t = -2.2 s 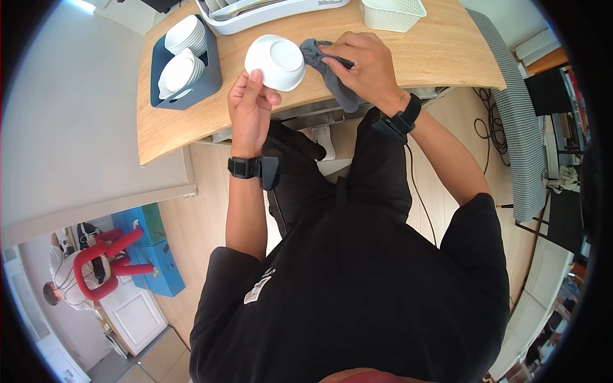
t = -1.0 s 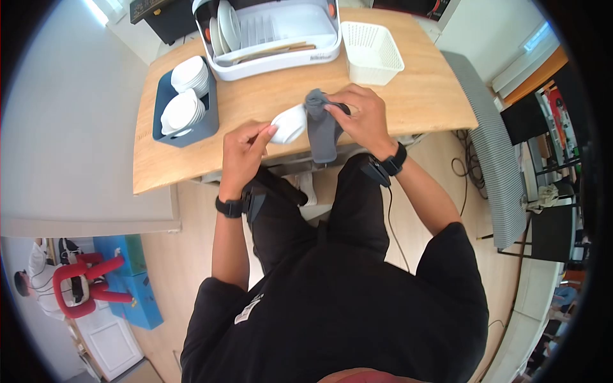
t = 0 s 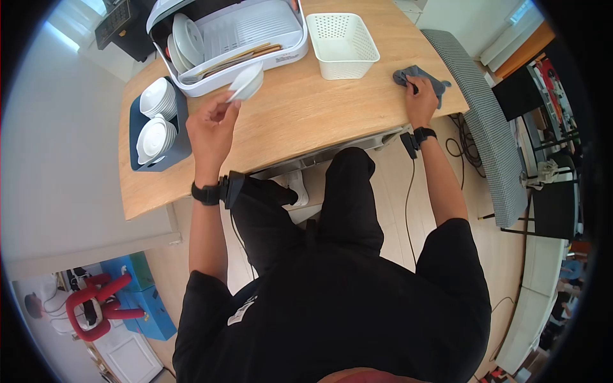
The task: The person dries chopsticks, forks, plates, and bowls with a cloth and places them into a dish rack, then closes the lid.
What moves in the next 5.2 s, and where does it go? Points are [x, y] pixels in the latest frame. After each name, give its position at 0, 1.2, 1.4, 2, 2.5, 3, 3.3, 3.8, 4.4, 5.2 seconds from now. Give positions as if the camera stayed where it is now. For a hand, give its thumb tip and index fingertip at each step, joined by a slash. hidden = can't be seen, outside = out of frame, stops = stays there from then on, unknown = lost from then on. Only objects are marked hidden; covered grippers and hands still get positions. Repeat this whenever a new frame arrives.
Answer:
small white bowl: [247, 82] [272, 10] [270, 10] [272, 11] [270, 13] [270, 13] [270, 13] [270, 13] [270, 13] hidden
small white bowl: [154, 95] [154, 95] [154, 95] [154, 95] [154, 95] [154, 95] [154, 95] [158, 93] [216, 95] [259, 124]
gray cloth: [421, 82] [422, 77] [421, 77] [421, 77] [421, 77] [418, 77] [418, 79] [419, 79] [420, 81] [385, 82]
left hand: [236, 101]/[232, 93] [285, 30]/[276, 18] [286, 29]/[275, 18] [281, 24]/[261, 20] [284, 24]/[261, 13] [200, 61]/[193, 54] [161, 101]/[158, 93] [155, 102]/[154, 96] [202, 114]/[199, 105] [259, 141]/[256, 133]

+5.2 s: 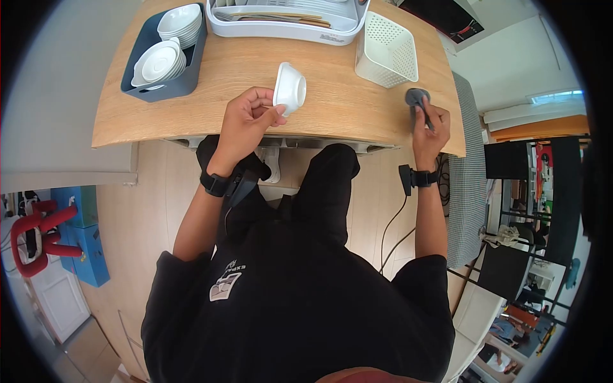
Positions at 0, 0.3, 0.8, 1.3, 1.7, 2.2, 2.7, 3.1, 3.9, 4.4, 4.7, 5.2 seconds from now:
small white bowl: [289, 90] [326, 110] [329, 122] [315, 97] [322, 103] [317, 116] [320, 135] [307, 121] [311, 119] [315, 134] [285, 106] [267, 94]
gray cloth: [418, 105] [358, 109] [363, 115] [343, 133] [340, 144] [361, 126] [335, 152] [336, 142] [328, 140] [338, 144] [400, 129] [437, 114]
left hand: [282, 108]/[280, 98] [313, 126]/[314, 117] [311, 131]/[316, 121] [311, 109]/[314, 101] [319, 121]/[320, 114] [302, 125]/[301, 120] [323, 142]/[323, 102] [314, 133]/[309, 89] [322, 140]/[314, 89] [318, 145]/[321, 101] [270, 102]/[278, 90] [242, 83]/[256, 84]
right hand: [418, 109]/[422, 98] [365, 117]/[364, 102] [367, 113]/[367, 99] [350, 135]/[344, 129] [351, 136]/[346, 128] [374, 117]/[375, 106] [338, 137]/[333, 128] [343, 124]/[337, 117] [334, 133]/[325, 130] [349, 124]/[351, 114] [420, 119]/[425, 113] [444, 114]/[445, 108]

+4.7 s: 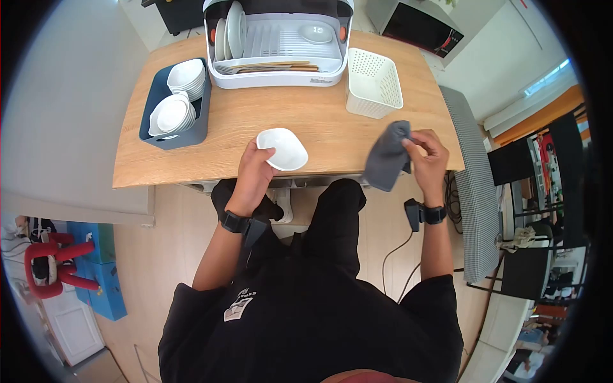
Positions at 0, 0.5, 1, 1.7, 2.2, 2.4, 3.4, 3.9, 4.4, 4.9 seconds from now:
small white bowl: [283, 149] [269, 139] [281, 76] [307, 33] [310, 34] [314, 33] stops
gray cloth: [388, 155] [426, 133] [435, 135] [439, 134] [438, 133] [438, 133] [437, 135] stops
left hand: [270, 146]/[276, 136] [245, 132]/[257, 131] [269, 72]/[274, 72] [298, 27]/[298, 27] [306, 32]/[297, 31] [316, 32]/[305, 35] [323, 37]/[302, 36] [320, 34]/[296, 24] [205, 71]/[200, 65] [188, 76]/[183, 70]
right hand: [405, 142]/[409, 135] [433, 132]/[432, 126] [426, 135]/[427, 130] stops

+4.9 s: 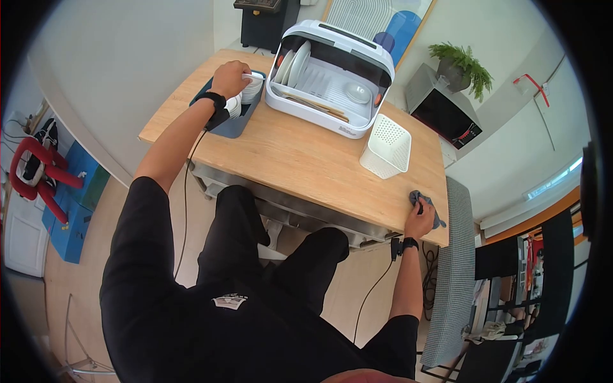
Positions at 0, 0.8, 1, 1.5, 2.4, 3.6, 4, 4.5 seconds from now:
small white bowl: [251, 79] [332, 160] [340, 163] [334, 165] [335, 169] [338, 148] stops
left hand: [250, 81]/[248, 75] [330, 160]/[326, 147] [333, 164]/[334, 150] [321, 162]/[339, 147] [317, 177]/[337, 154] [332, 161]/[337, 131] [333, 153]/[343, 132] [334, 138]/[341, 137]

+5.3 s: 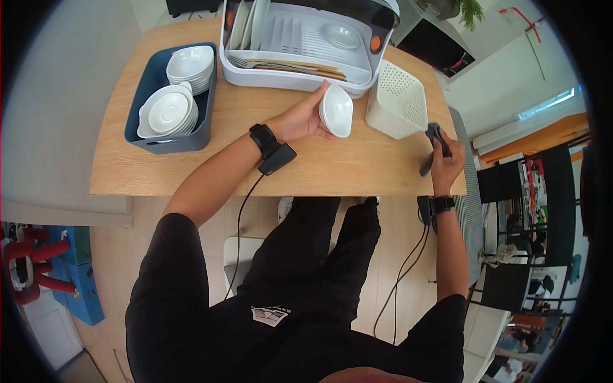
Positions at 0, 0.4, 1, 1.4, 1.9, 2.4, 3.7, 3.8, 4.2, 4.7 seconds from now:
small white bowl: [336, 111] [336, 110] [335, 111] [335, 109] [335, 109] [339, 121] stops
gray cloth: [435, 146] [419, 129] [416, 160] [391, 171] [426, 157] [372, 144] [348, 156] [348, 153] [354, 148] [350, 159]
white perforated plastic basket: [397, 100] [396, 104] [394, 107] [394, 105] [410, 99] stops
left hand: [324, 80]/[349, 100] [325, 80]/[347, 97] [327, 81]/[346, 99] [325, 80]/[345, 96] [325, 80]/[345, 95] [334, 93]/[349, 106] [334, 94]/[348, 109] [333, 94]/[349, 111] [337, 98]/[347, 114] [342, 108]/[349, 110]
right hand: [436, 140]/[440, 131] [427, 125]/[431, 114] [417, 154]/[424, 137] [390, 160]/[397, 126] [428, 146]/[432, 119] [371, 134]/[370, 118] [346, 136]/[345, 119] [348, 132]/[348, 117] [357, 131]/[355, 117] [348, 143]/[345, 128]

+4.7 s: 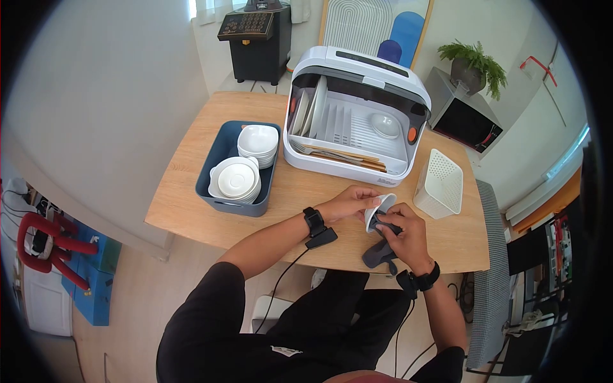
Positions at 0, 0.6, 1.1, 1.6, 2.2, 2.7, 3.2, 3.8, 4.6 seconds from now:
small white bowl: [379, 212] [379, 207] [377, 213] [377, 215] [376, 208] [375, 194] [377, 190] [383, 196] [384, 204]
gray cloth: [381, 242] [384, 232] [384, 225] [383, 231] [379, 239] [383, 240] [390, 235] [400, 227] [391, 240]
left hand: [379, 199]/[385, 199] [379, 195]/[385, 194] [377, 192]/[385, 200] [377, 199]/[386, 200] [374, 198]/[383, 195] [366, 181]/[377, 179] [362, 175]/[378, 175] [370, 202]/[386, 195] [372, 212]/[388, 198]
right hand: [381, 229]/[380, 216] [389, 222]/[388, 210] [390, 213]/[389, 203] [386, 216]/[387, 206] [384, 222]/[384, 212] [386, 225]/[387, 216] [393, 223]/[396, 211] [406, 216]/[410, 206] [393, 225]/[394, 217]

